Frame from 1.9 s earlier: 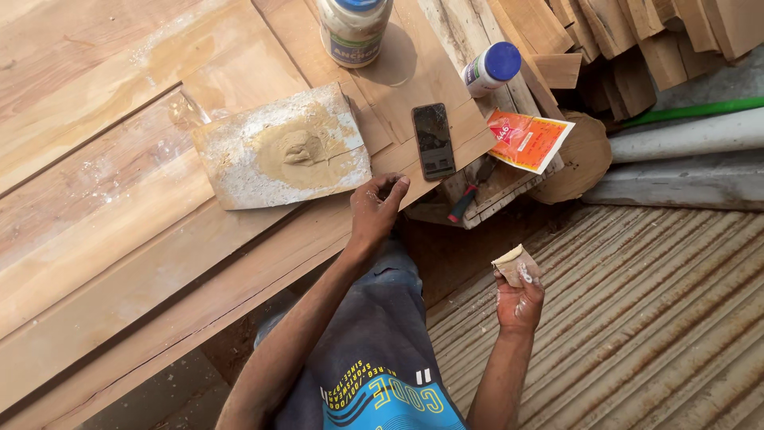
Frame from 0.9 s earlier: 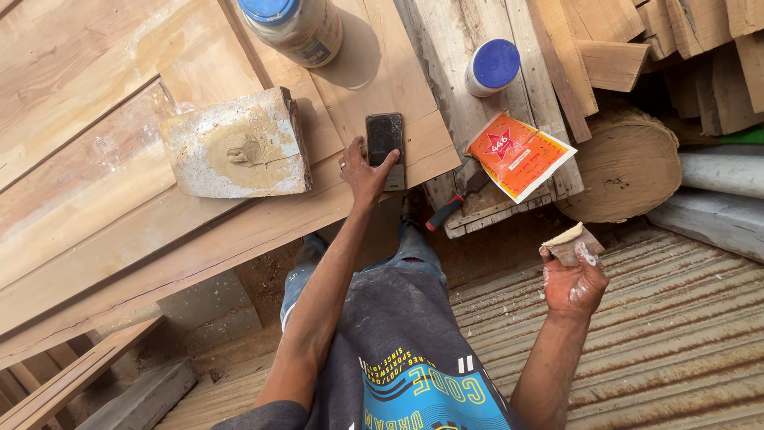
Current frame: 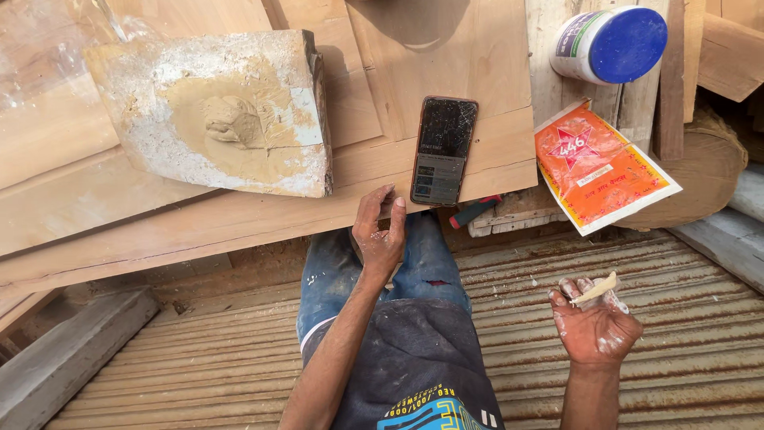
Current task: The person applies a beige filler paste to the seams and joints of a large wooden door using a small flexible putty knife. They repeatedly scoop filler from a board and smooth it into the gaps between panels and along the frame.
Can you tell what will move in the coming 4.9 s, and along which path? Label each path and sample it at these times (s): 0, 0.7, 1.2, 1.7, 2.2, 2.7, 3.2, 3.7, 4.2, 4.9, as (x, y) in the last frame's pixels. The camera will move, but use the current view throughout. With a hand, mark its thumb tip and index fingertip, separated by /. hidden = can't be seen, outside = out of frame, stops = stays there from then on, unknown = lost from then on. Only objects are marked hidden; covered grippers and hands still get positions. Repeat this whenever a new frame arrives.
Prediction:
small flexible putty knife: (596, 291) (616, 294) (273, 221) outside outside outside outside outside outside outside
left hand: (398, 202)/(390, 188) (393, 303)/(391, 282) (176, 372)/(180, 357) outside outside outside outside outside stops
right hand: (617, 300)/(603, 289) (639, 307)/(618, 288) (273, 220)/(266, 190) outside outside outside outside outside outside outside

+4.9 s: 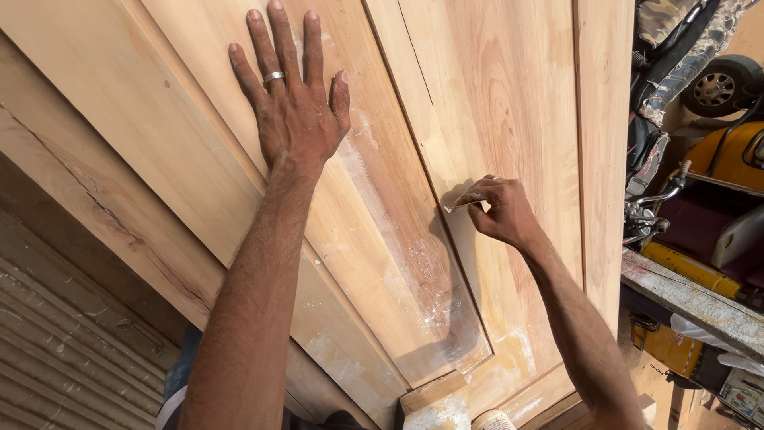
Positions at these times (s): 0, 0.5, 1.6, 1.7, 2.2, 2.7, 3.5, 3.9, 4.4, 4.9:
small flexible putty knife: (461, 202) (426, 70) (471, 217) (478, 225) (440, 84) (430, 75) (440, 49) (448, 34) (418, 82) (485, 146)
left hand: (343, 71)/(311, 13) (341, 72)/(311, 11) (349, 72)/(317, 17) (345, 69)/(310, 16) (343, 83)/(311, 27) (340, 73)/(307, 12) (349, 78)/(317, 19) (346, 86)/(316, 28) (349, 82)/(322, 24) (348, 96)/(316, 38)
right hand: (475, 199)/(458, 191) (461, 93)/(435, 79) (482, 233)/(465, 220) (498, 227)/(484, 218) (459, 114)/(444, 102) (485, 101)/(438, 96) (465, 78)/(433, 72) (460, 49)/(431, 46) (438, 86)/(420, 79) (494, 155)/(478, 151)

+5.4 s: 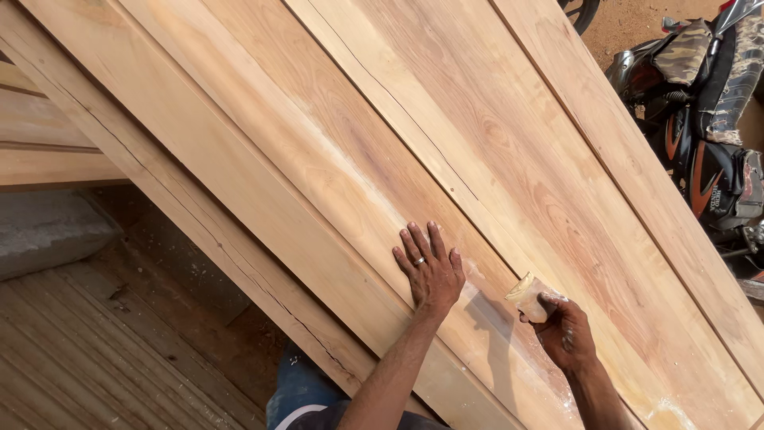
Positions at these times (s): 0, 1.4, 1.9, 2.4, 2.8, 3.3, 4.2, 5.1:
small flexible putty knife: (531, 297) (437, 165) (466, 193) (419, 165) (451, 228) (506, 239) (392, 139) (401, 182)
left hand: (448, 249)/(425, 222) (364, 94)/(342, 89) (359, 94)/(336, 96) (363, 105)/(347, 85) (355, 94)/(338, 66) (376, 116)/(353, 85) (342, 85)/(320, 50) unknown
right hand: (542, 293)/(529, 295) (460, 188)/(438, 181) (470, 210)/(449, 202) (430, 175)/(417, 162) (467, 240)/(454, 233) (518, 234)/(515, 231) (419, 158)/(396, 143) (430, 184)/(404, 184)

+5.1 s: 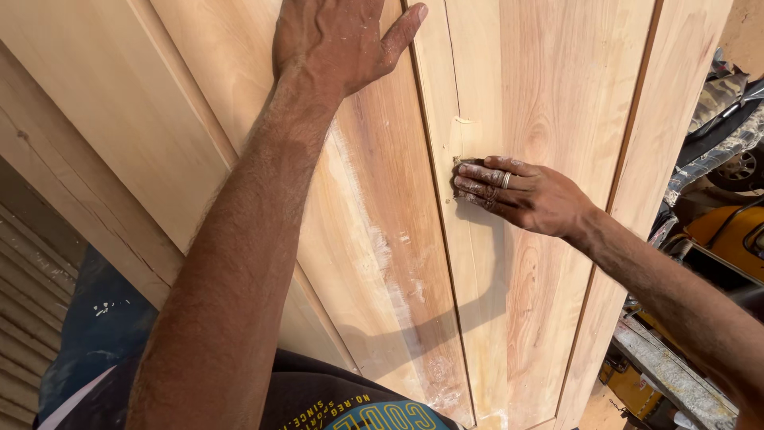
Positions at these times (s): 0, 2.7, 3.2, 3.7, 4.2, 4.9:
small flexible putty knife: (466, 176) (444, 202) (457, 122) (461, 221) (516, 267) (459, 324)
right hand: (508, 189)/(471, 185) (437, 224)/(449, 193) (477, 144)/(466, 127) (472, 235)/(470, 218) (529, 277)/(523, 269) (464, 337)/(459, 322)

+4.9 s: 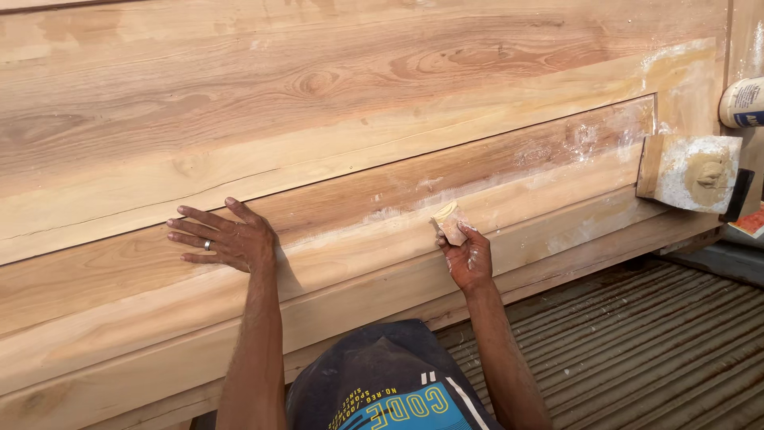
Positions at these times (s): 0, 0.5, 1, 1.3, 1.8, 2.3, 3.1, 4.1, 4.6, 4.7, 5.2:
small flexible putty knife: (450, 223) (270, 220) (89, 294) (122, 288) (103, 280) (174, 277) (153, 266) (169, 251) (107, 313) (165, 321) (270, 428)
left hand: (228, 203)/(180, 214) outside outside outside unknown
right hand: (462, 226)/(453, 220) (283, 217)/(277, 215) (114, 289)/(87, 297) (129, 270)/(120, 282) (123, 278)/(97, 286) (183, 279)/(168, 279) (170, 293)/(145, 267) (167, 258)/(170, 255) (113, 317)/(112, 318) (165, 311)/(165, 316) (280, 425)/(280, 421)

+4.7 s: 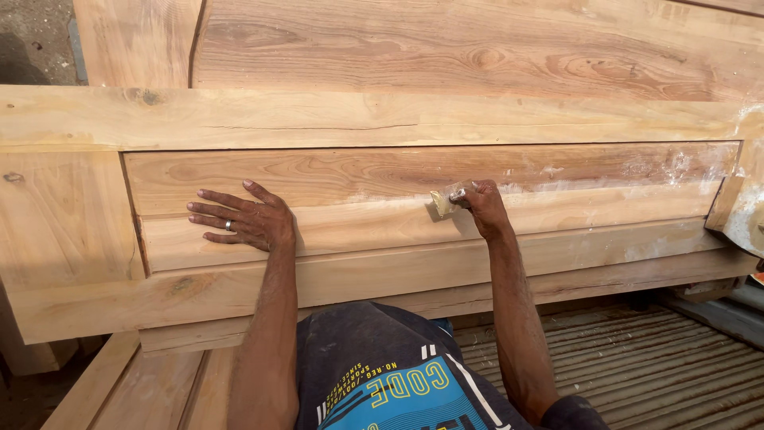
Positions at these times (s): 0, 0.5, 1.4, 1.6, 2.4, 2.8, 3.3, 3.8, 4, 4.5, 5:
small flexible putty knife: (448, 201) (491, 305) outside outside (602, 230) (473, 238) (221, 168) (237, 150) (254, 144) (279, 152) (234, 157)
left hand: (243, 184)/(199, 195) (421, 166)/(399, 143) (614, 251)/(622, 225) (603, 255)/(604, 233) (453, 319)/(439, 326) (262, 266)/(227, 271) (217, 224)/(174, 218) (226, 228)/(186, 225) (227, 227)/(186, 224) (225, 220)/(183, 219) (230, 218)/(187, 213)
right hand: (452, 192)/(447, 197) (503, 303)/(499, 301) outside outside (611, 229)/(596, 220) (479, 241)/(465, 226) (252, 157)/(232, 180) (257, 135)/(245, 164) (280, 133)/(267, 161) (299, 142)/(280, 164) (247, 151)/(234, 158)

